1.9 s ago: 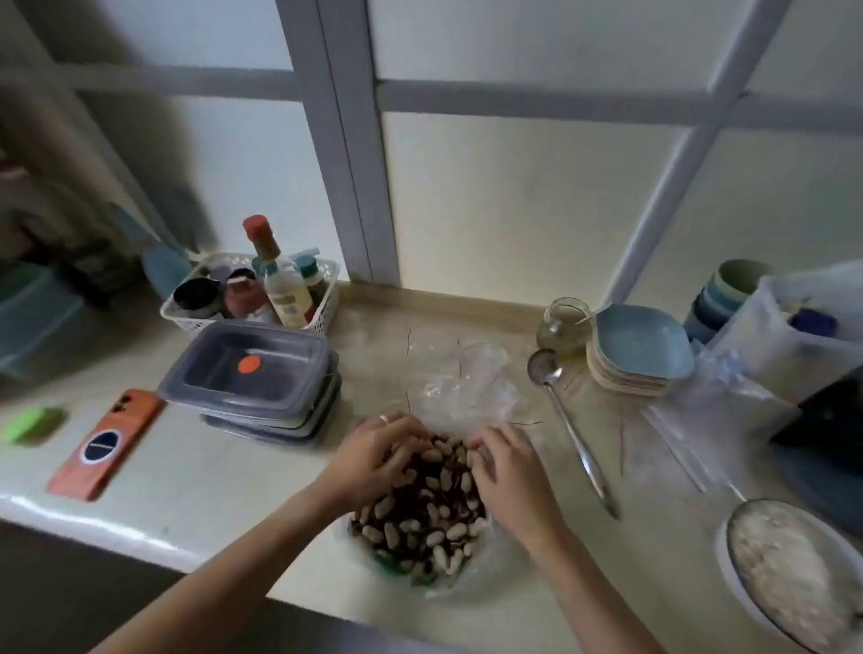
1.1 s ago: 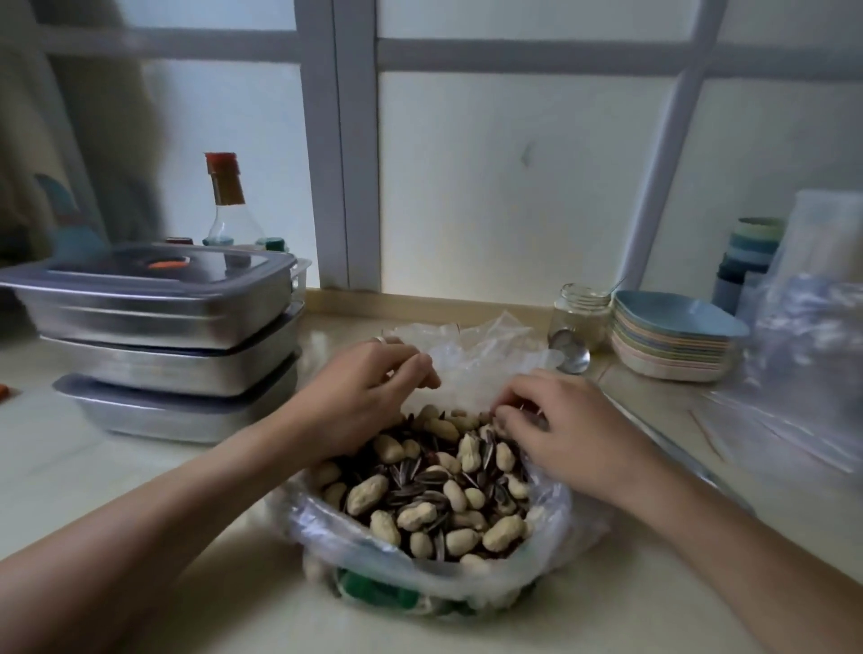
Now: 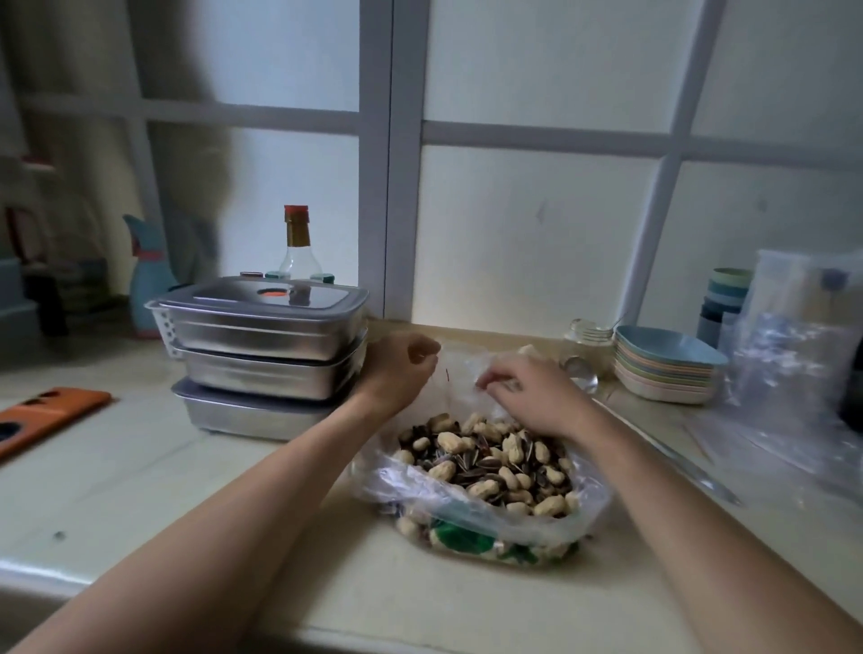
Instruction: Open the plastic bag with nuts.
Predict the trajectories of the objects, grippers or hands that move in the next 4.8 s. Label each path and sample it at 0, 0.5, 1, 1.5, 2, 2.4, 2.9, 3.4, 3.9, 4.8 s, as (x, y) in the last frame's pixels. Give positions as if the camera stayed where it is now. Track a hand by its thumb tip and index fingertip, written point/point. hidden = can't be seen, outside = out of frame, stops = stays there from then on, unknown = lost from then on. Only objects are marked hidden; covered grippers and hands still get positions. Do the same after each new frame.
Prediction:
small clear zip bag with red stripe: (456, 380) (475, 363) (496, 359) (475, 356) (460, 369) (451, 364) (448, 374) (428, 379) (433, 376) (441, 370)
long metal spoon: (647, 436) (647, 436) (647, 436) (647, 436) (647, 436) (647, 436) (647, 436) (647, 436) (647, 436) (617, 403)
left hand: (432, 358)/(438, 349) (458, 359)/(497, 329) (504, 400)/(502, 294) (494, 371)/(480, 316) (485, 386)/(471, 341) (480, 380)/(463, 362) (472, 380)/(466, 371) (409, 342)/(422, 382) (421, 341)/(427, 345) (469, 396)/(455, 354)
right hand: (489, 381)/(473, 383) (491, 335)/(488, 341) (515, 339)/(503, 354) (500, 323)/(489, 342) (480, 365)/(470, 347) (477, 360)/(457, 348) (473, 381)/(454, 362) (468, 395)/(452, 370) (476, 389)/(450, 362) (638, 427)/(634, 432)

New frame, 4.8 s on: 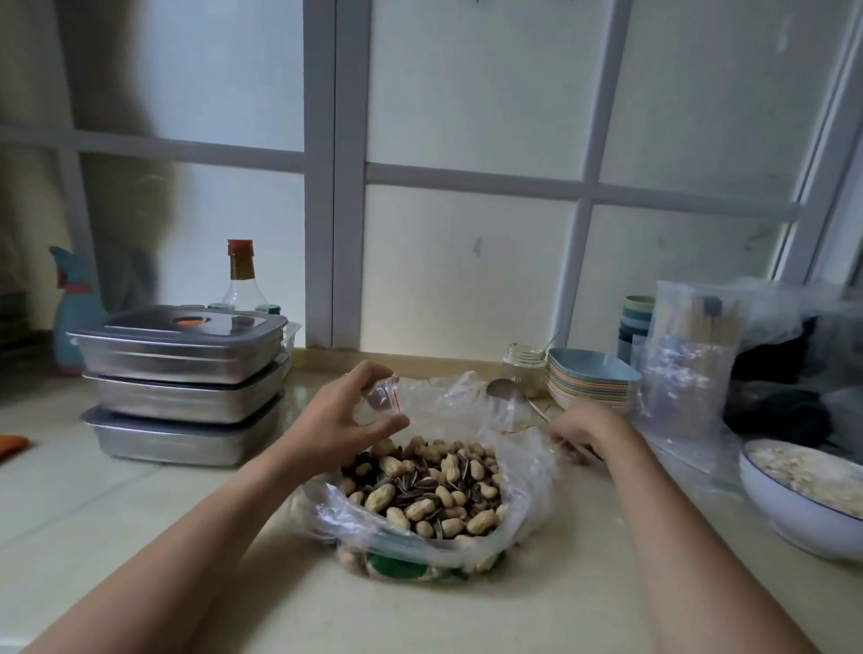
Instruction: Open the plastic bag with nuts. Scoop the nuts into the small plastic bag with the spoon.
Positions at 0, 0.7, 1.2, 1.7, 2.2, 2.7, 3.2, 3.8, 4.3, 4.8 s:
small clear zip bag with red stripe: (383, 396) (370, 388) (381, 433) (388, 432) (388, 429) (409, 435) (439, 433) (435, 411) stops
long metal spoon: (547, 419) (556, 319) (498, 366) (533, 411) (546, 424) (549, 403) (563, 368) (503, 292) (474, 271) (489, 276)
left hand: (409, 420)/(396, 380) (392, 402)/(393, 377) (394, 452)/(391, 427) (397, 454)/(387, 436) (404, 458)/(392, 416) (434, 467)/(408, 434) (477, 455)/(428, 447) (472, 412)/(438, 426) (462, 398)/(444, 431) (474, 397)/(442, 415)
right hand: (566, 441)/(563, 446) (549, 304)/(541, 325) (490, 326)/(502, 358) (531, 368)/(518, 406) (544, 385)/(521, 412) (560, 367)/(534, 388) (565, 334)/(538, 359) (496, 279)/(489, 315) (474, 266)/(469, 298) (481, 267)/(475, 298)

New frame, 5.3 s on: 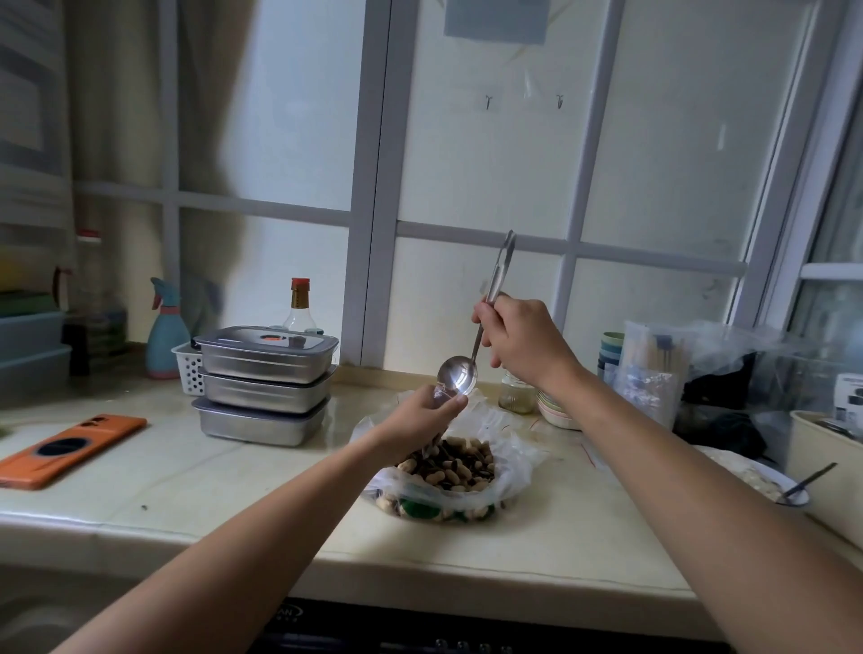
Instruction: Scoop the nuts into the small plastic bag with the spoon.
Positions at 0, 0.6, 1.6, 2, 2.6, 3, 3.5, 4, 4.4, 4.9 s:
small clear zip bag with red stripe: (441, 407) (422, 414) (419, 404) (418, 398) (428, 406) (434, 411) (447, 419) (445, 416) (445, 421) (423, 412)
long metal spoon: (487, 314) (518, 329) (502, 396) (510, 433) (532, 382) (539, 366) (518, 339) (483, 327) (482, 321) (519, 363)
left hand: (464, 396)/(455, 401) (447, 385)/(434, 406) (438, 382)/(429, 391) (438, 381)/(428, 389) (454, 403)/(436, 405) (457, 415)/(442, 406) (480, 428)/(451, 407) (469, 409)/(446, 400) (469, 402)/(450, 399) (447, 392)/(423, 378)
right hand: (486, 302)/(482, 323) (525, 310)/(518, 339) (505, 387)/(493, 413) (512, 422)/(500, 436) (544, 369)/(529, 382) (557, 353)/(540, 366) (529, 326)/(513, 346) (484, 319)/(477, 336) (480, 310)/(475, 327) (524, 346)/(520, 373)

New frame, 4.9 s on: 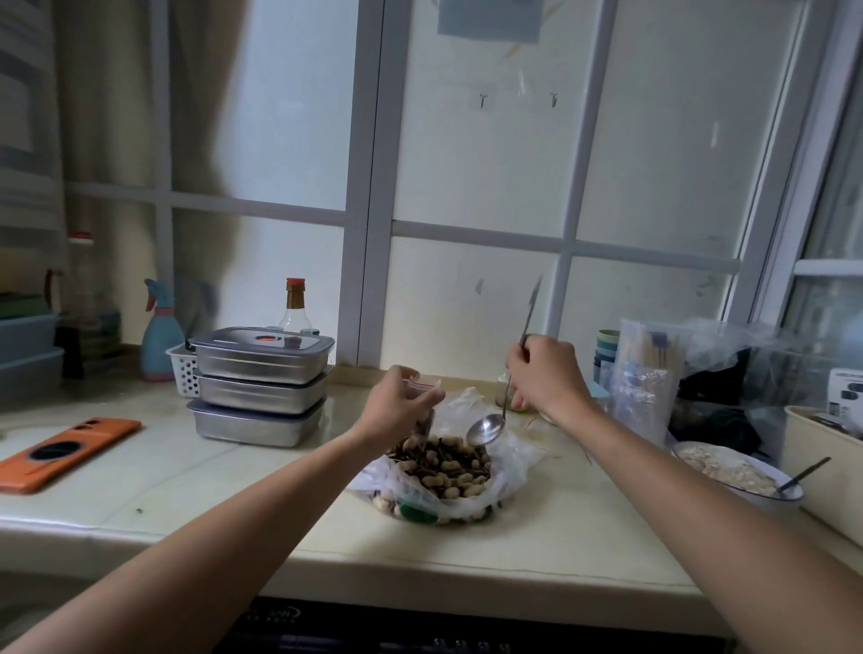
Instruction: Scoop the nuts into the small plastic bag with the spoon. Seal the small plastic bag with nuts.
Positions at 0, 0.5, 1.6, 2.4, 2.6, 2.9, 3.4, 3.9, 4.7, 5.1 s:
small clear zip bag with red stripe: (419, 411) (421, 416) (421, 423) (437, 424) (440, 425) (442, 428) (442, 430) (420, 416) stops
long metal spoon: (515, 361) (455, 407) (514, 419) (518, 347) (499, 333) (467, 345) (466, 346) (517, 362) (471, 442) (471, 442)
left hand: (443, 392)/(419, 377) (441, 396)/(420, 396) (443, 405)/(424, 402) (458, 422)/(440, 419) (461, 419)/(452, 434) (463, 419)/(454, 436) (460, 420)/(449, 428) (441, 386)/(423, 389) (447, 388)/(428, 387) (446, 393)/(430, 388)
right hand: (520, 344)/(516, 372) (447, 392)/(453, 406) (531, 404)/(513, 418) (539, 328)/(522, 347) (502, 314)/(493, 337) (461, 336)/(462, 349) (460, 339)/(459, 347) (523, 342)/(513, 367) (477, 391)/(469, 395) (446, 389)/(419, 389)

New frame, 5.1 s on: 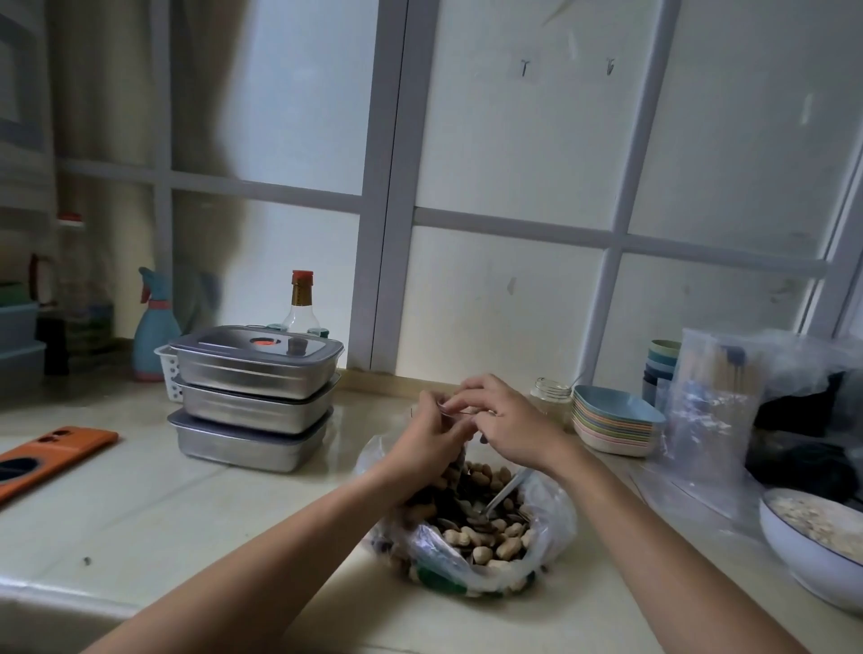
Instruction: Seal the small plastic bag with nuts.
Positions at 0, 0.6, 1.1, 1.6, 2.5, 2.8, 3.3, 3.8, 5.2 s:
left hand: (474, 416)/(454, 408) (467, 418)/(441, 391) (461, 414)/(458, 414) (457, 417)/(459, 419) (453, 414)/(459, 416) (458, 412)/(462, 414) (457, 418)/(463, 417) (461, 413)/(459, 419) (460, 423)/(461, 423)
right hand: (474, 411)/(442, 410) (459, 419)/(461, 420) (470, 412)/(469, 411) (469, 408)/(472, 410) (464, 407)/(463, 415) (466, 408)/(465, 413) (462, 409)/(469, 418) (473, 405)/(475, 415) (467, 417)/(466, 421)

